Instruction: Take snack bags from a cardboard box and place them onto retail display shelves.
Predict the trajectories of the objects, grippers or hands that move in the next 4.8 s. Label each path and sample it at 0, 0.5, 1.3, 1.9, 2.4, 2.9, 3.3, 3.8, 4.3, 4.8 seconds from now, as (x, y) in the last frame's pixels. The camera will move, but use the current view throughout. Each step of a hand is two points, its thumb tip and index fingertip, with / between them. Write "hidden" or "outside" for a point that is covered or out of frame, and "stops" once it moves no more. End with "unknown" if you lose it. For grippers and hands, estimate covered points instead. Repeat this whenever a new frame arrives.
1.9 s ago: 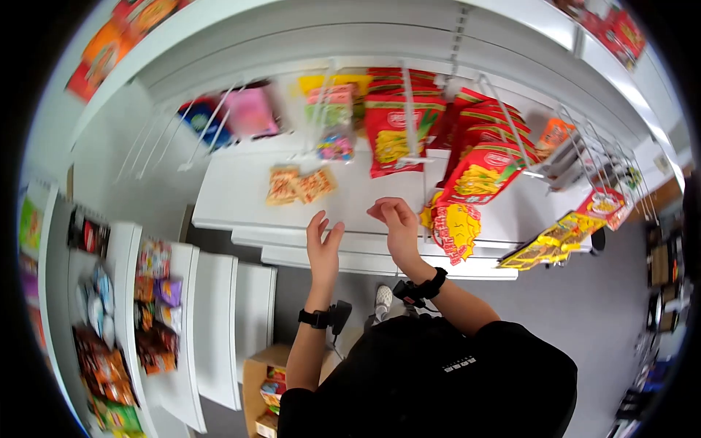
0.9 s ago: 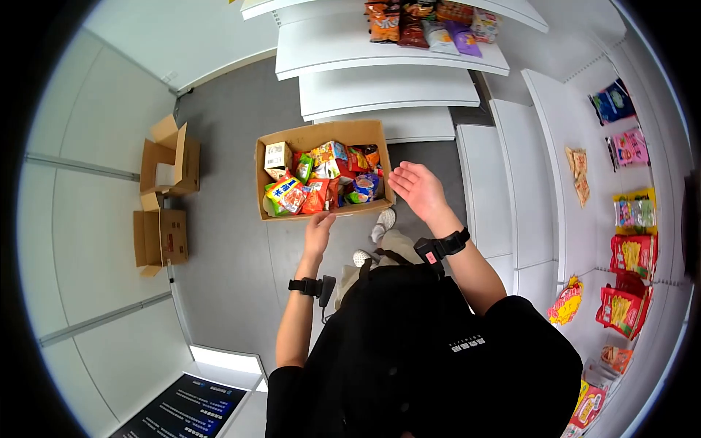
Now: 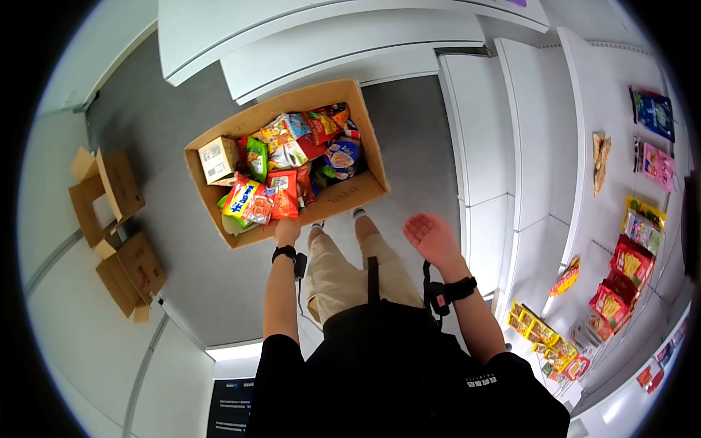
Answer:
red snack pouch with yellow picture: (319, 126) (319, 126) (328, 133) (349, 217) (475, 332) (533, 343) (557, 318) (620, 300) (633, 298) (633, 283)
left hand: (298, 220)/(292, 223) (305, 189)/(303, 193) (324, 133)/(324, 135) (343, 226)/(345, 235) (485, 344)/(481, 348) (543, 345)/(540, 339) (573, 317)/(569, 311) (632, 300)/(628, 296) (645, 295)/(642, 292) (644, 280)/(643, 276)
right hand: (429, 216)/(420, 216) (400, 220)/(390, 221) (428, 236)/(419, 234) (450, 271)/(437, 258) (498, 350)/(500, 336) (539, 361)/(540, 355) (566, 330)/(566, 323) (624, 313)/(624, 307) (637, 312)/(637, 306) (636, 296)/(637, 290)

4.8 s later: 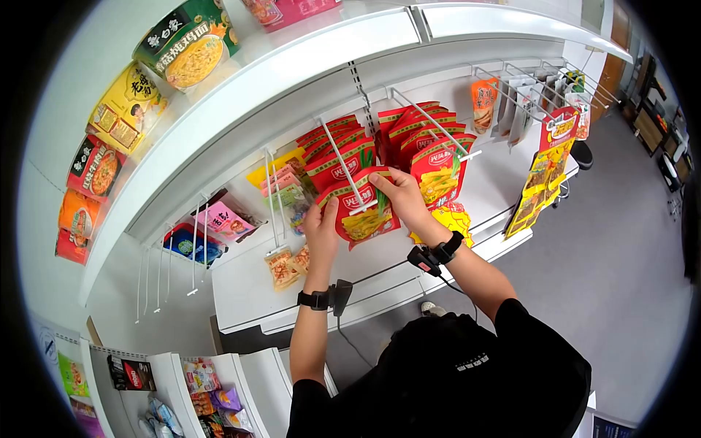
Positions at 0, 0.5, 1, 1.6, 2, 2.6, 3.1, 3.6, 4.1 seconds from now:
red snack pouch with yellow picture: (360, 208) (350, 187) (353, 196) stops
left hand: (334, 200)/(336, 193) (325, 181)/(326, 184) (343, 235)/(334, 229) (351, 397)/(347, 393) outside outside outside outside outside
right hand: (374, 178)/(366, 179) (365, 157)/(360, 160) (395, 187)/(382, 195) (382, 300)/(375, 312) (366, 424)/(368, 432) outside outside outside outside

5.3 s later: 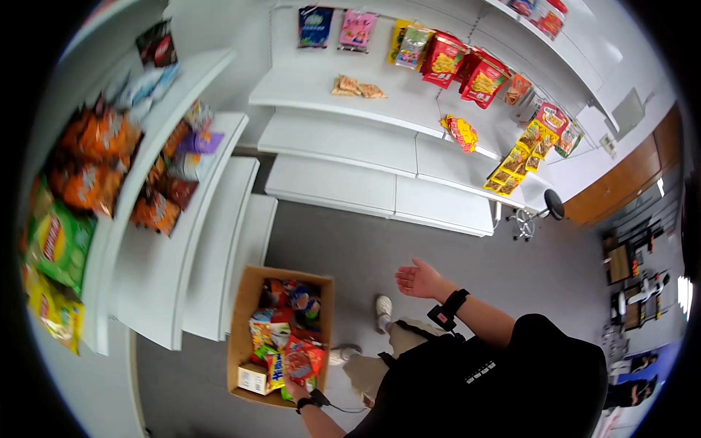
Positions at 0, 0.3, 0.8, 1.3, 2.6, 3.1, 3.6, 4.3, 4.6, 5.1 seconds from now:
red and yellow noodle packet: (287, 369) (315, 336) (382, 209) (357, 141) (282, 70) stops
left hand: (286, 372)/(290, 372) (311, 341)/(313, 342) (369, 215)/(367, 211) (339, 141)/(340, 142) (250, 113)/(248, 120) (251, 122)/(250, 130) (265, 127)/(265, 134) (336, 149)/(336, 151) (368, 170)/(368, 172) (355, 191)/(354, 193)
right hand: (413, 259)/(399, 270) (421, 237)/(411, 244) (422, 190)/(410, 199) (377, 138)/(368, 145) (289, 74)/(289, 77) (288, 77)/(289, 83) (308, 71)/(307, 80) (403, 104)/(397, 109) (435, 121)/(430, 125) (413, 121)/(406, 127)

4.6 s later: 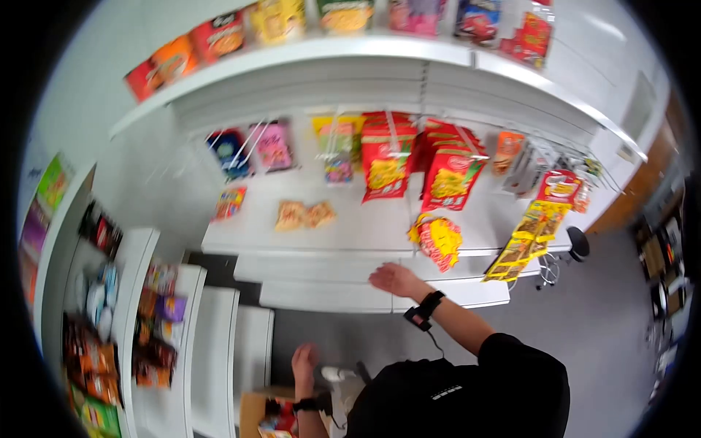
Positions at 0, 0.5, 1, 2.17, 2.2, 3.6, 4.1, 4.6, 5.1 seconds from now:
green noodle packet: hidden outside outside outside outside outside outside (299, 383) (269, 312)
left hand: (306, 349)/(309, 345) (293, 376)/(295, 373) (258, 388)/(262, 385) outside outside outside outside (269, 379)/(284, 376) (264, 335)/(269, 327)
right hand: (384, 264)/(377, 271) (353, 275)/(347, 282) (288, 285)/(285, 293) (279, 412)/(282, 417) (279, 419)/(282, 424) (324, 435)/outside (292, 417)/(294, 421) (312, 378)/(309, 375) (284, 318)/(281, 314)

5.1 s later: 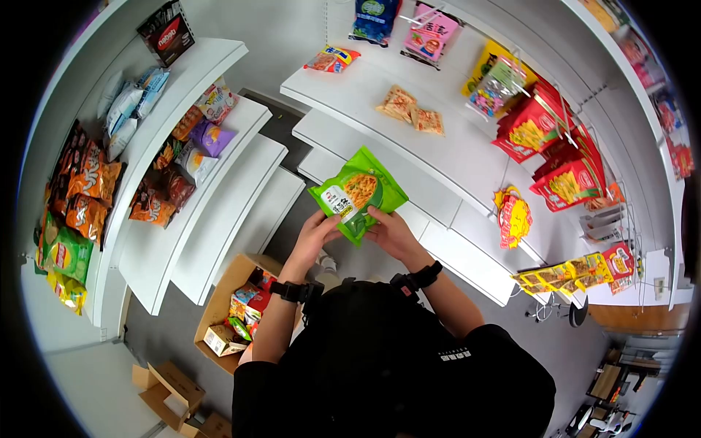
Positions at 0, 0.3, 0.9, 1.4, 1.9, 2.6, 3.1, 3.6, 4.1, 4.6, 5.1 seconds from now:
green noodle packet: (358, 194) (315, 145) (359, 79) (369, 73) stops
left hand: (337, 216)/(341, 209) (299, 169)/(304, 163) (251, 164)/(256, 162) (241, 157)/(246, 158) (239, 190)/(246, 191) (288, 292)/(294, 289) (302, 343)/(306, 342) (266, 366)/(269, 366) (255, 351)/(258, 354) (263, 338)/(263, 337) (261, 337)/(260, 335)
right hand: (372, 209)/(364, 202) (323, 161)/(317, 161) (365, 86)/(365, 88) (373, 76)/(374, 79) (375, 79)/(375, 84) (354, 150)/(349, 155) (399, 200)/(392, 203) (331, 260)/(326, 264) (328, 330)/(327, 332) (370, 353)/(369, 353) (361, 346)/(359, 346)

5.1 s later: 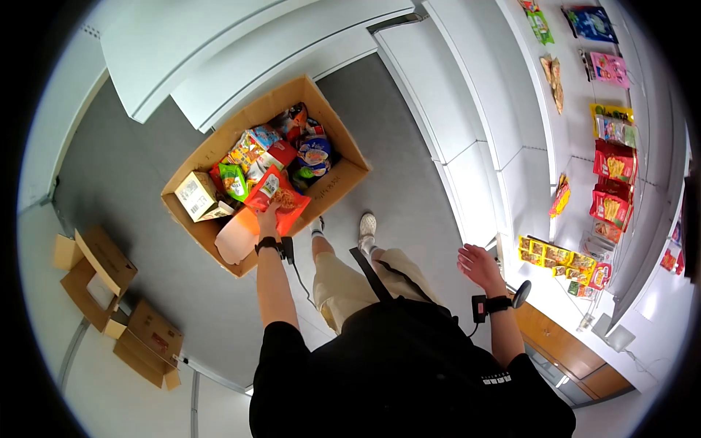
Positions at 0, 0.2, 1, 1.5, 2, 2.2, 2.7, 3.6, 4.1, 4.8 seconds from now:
orange noodle packet: (277, 200) (303, 185) (565, 170) (571, 124) (560, 49) (559, 41) (569, 70) (552, 61) stops
small clear cracker packet: (558, 97) (558, 97) (558, 97) (558, 97) (558, 97) (558, 97) (564, 117) (564, 139) stops
small clear cracker packet: (549, 71) (549, 71) (549, 71) (549, 71) (549, 71) (549, 71) (561, 100) (563, 116) stops
small clear cracker packet: (555, 67) (555, 67) (555, 67) (555, 67) (555, 67) (555, 67) (567, 95) (558, 96) stops
left hand: (275, 202)/(270, 199) (300, 195)/(293, 188) (552, 172)/(543, 158) (553, 122)/(544, 117) (534, 49)/(525, 49) (522, 36)/(513, 36) (532, 37)/(524, 37) (527, 40)/(518, 41) (520, 43)/(514, 45) (500, 146)/(495, 145)
right hand: (476, 248)/(466, 248) (479, 231)/(467, 230) (567, 186)/(553, 172) (571, 139)/(562, 128) (559, 65)/(556, 58) (556, 53)/(554, 48) (565, 77)/(563, 73) (553, 71)/(549, 69) (572, 89)/(563, 84) (559, 129)/(550, 124)

